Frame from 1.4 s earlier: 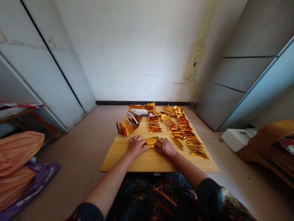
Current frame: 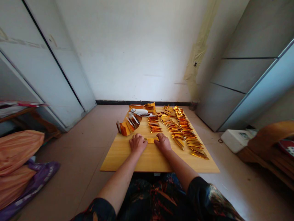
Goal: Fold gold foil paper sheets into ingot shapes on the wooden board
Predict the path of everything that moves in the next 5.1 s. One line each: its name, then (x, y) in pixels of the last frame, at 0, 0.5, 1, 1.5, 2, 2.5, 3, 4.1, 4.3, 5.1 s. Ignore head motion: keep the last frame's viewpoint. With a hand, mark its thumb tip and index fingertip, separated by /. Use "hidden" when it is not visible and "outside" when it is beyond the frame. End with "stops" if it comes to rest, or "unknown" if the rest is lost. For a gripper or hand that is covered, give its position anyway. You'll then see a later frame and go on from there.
right hand: (156, 140)/(156, 137) (157, 139)/(157, 137) (157, 138)/(157, 138) (155, 139)/(153, 140) (150, 142)/(154, 139) (153, 142)/(154, 139) (158, 139)/(155, 138) (159, 142)/(156, 140) stops

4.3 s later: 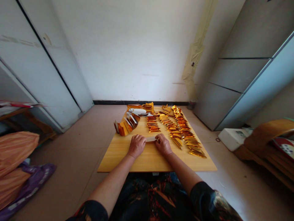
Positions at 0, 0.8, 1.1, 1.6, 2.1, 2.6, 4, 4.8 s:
right hand: (157, 142)/(155, 140) (157, 141)/(155, 141) (156, 141)/(154, 141) (159, 141)/(156, 138) (154, 143)/(153, 143) (154, 143)/(153, 145) (156, 140)/(155, 139) (151, 140)/(149, 141)

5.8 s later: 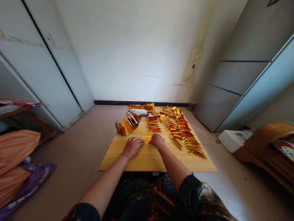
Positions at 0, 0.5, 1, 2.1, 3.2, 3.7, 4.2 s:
right hand: (150, 143)/(152, 139) (158, 141)/(156, 141) (149, 141)/(148, 140) (160, 140)/(159, 138) (156, 142)/(155, 138) (156, 143)/(154, 143) (156, 145)/(153, 143)

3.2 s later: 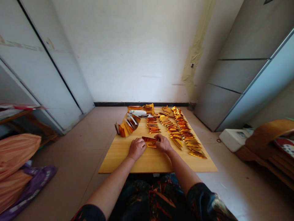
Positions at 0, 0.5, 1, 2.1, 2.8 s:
left hand: (146, 145)/(146, 147) (143, 143)/(143, 141) (142, 145)/(146, 143) (142, 147)/(145, 146) (149, 148)/(147, 147)
right hand: (156, 143)/(154, 139) (156, 144)/(154, 143) (156, 146)/(153, 144) (154, 150)/(154, 149) (154, 152)/(154, 153)

